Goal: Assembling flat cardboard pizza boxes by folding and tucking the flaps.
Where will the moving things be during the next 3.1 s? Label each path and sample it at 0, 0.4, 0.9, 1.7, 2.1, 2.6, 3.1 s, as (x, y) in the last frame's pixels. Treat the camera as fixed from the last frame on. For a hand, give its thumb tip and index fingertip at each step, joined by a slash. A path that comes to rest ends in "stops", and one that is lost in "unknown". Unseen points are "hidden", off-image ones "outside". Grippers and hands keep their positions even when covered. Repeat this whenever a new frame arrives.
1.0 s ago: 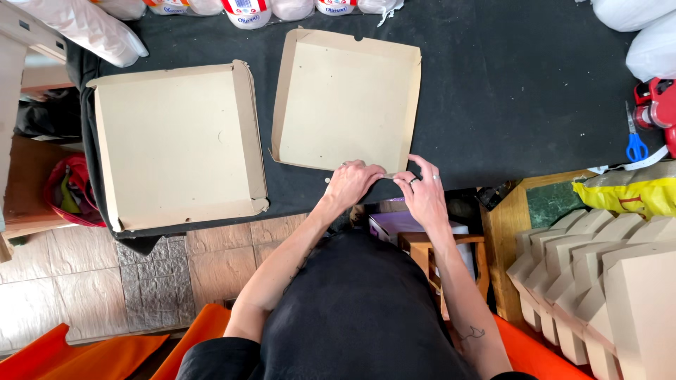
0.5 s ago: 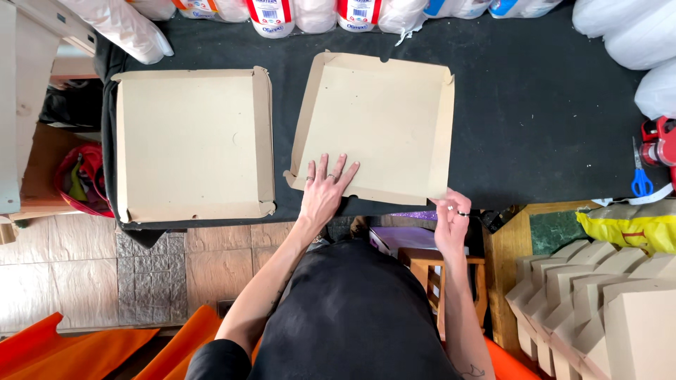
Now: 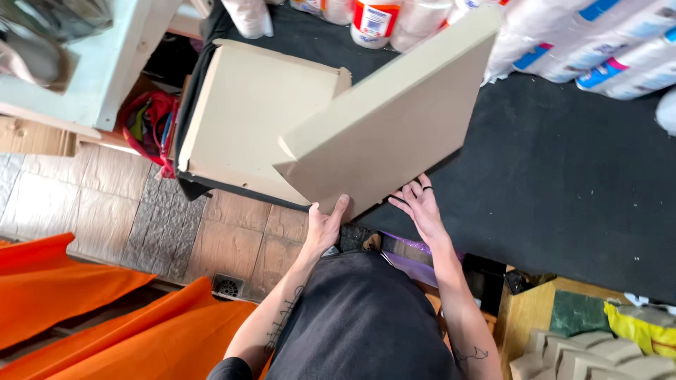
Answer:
brown cardboard pizza box tray: (386, 121) (286, 116) (259, 124) (255, 124) (259, 125) (268, 121) (268, 121)
left hand: (349, 193)/(351, 193) (237, 184)/(225, 179) (184, 159)/(175, 164) (186, 161)/(171, 158) (188, 162)/(176, 157) (308, 178)/(298, 159) (497, 255)/(507, 242)
right hand: (406, 186)/(414, 171) (339, 160)/(359, 148) (313, 146)/(340, 124) (308, 156)/(337, 133) (312, 156)/(332, 135) (392, 207)/(392, 199) outside

